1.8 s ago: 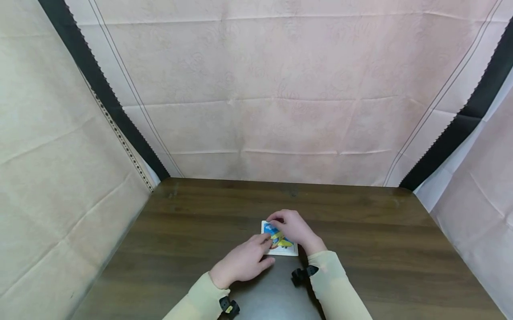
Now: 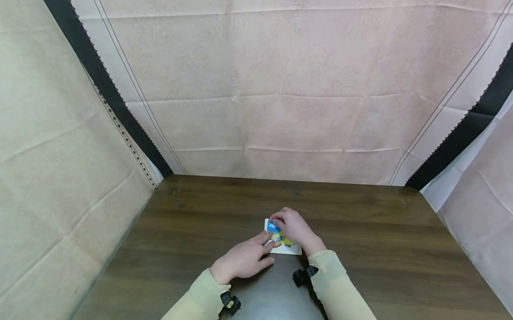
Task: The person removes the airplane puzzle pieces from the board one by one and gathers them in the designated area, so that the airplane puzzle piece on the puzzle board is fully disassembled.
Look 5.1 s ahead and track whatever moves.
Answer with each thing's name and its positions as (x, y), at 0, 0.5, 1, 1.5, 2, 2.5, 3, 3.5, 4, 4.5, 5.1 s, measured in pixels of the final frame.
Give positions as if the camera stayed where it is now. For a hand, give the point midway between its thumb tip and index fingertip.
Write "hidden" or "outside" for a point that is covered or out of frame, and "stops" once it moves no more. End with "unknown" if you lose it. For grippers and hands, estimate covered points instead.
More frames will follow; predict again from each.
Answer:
blue puzzle piece with white cloud: (272, 227) (272, 227) (272, 227) (272, 227) (272, 227) (272, 226) (272, 226) (272, 225) (273, 223) (286, 216) (317, 216)
right hand: (270, 223) (270, 222) (270, 222) (270, 223) (269, 223) (269, 222) (271, 222) (271, 222) (272, 220) (284, 213) (316, 210)

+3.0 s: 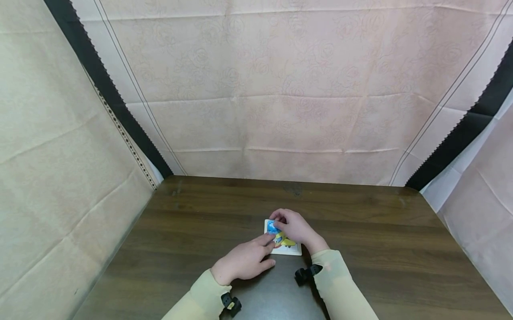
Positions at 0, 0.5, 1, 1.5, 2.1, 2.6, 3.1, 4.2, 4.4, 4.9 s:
blue puzzle piece with white cloud: (272, 227) (272, 226) (273, 224) (286, 217) (317, 216) stops
right hand: (270, 222) (271, 222) (272, 221) (284, 214) (316, 211) (318, 213) (316, 217) (317, 211) stops

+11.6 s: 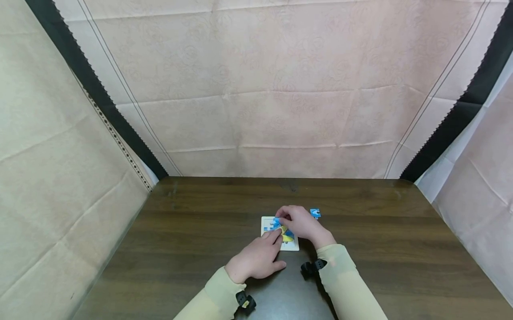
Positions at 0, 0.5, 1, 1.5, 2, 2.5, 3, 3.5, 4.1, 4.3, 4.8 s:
blue sky puzzle piece: (277, 221) (276, 221) (276, 221) (276, 222) (276, 221) (276, 222) (276, 220) (279, 218) (317, 212) (325, 212) (331, 212)
right hand: (276, 220) (276, 221) (277, 221) (277, 221) (277, 220) (277, 220) (279, 219) (281, 217) (317, 209) (324, 208) (330, 208)

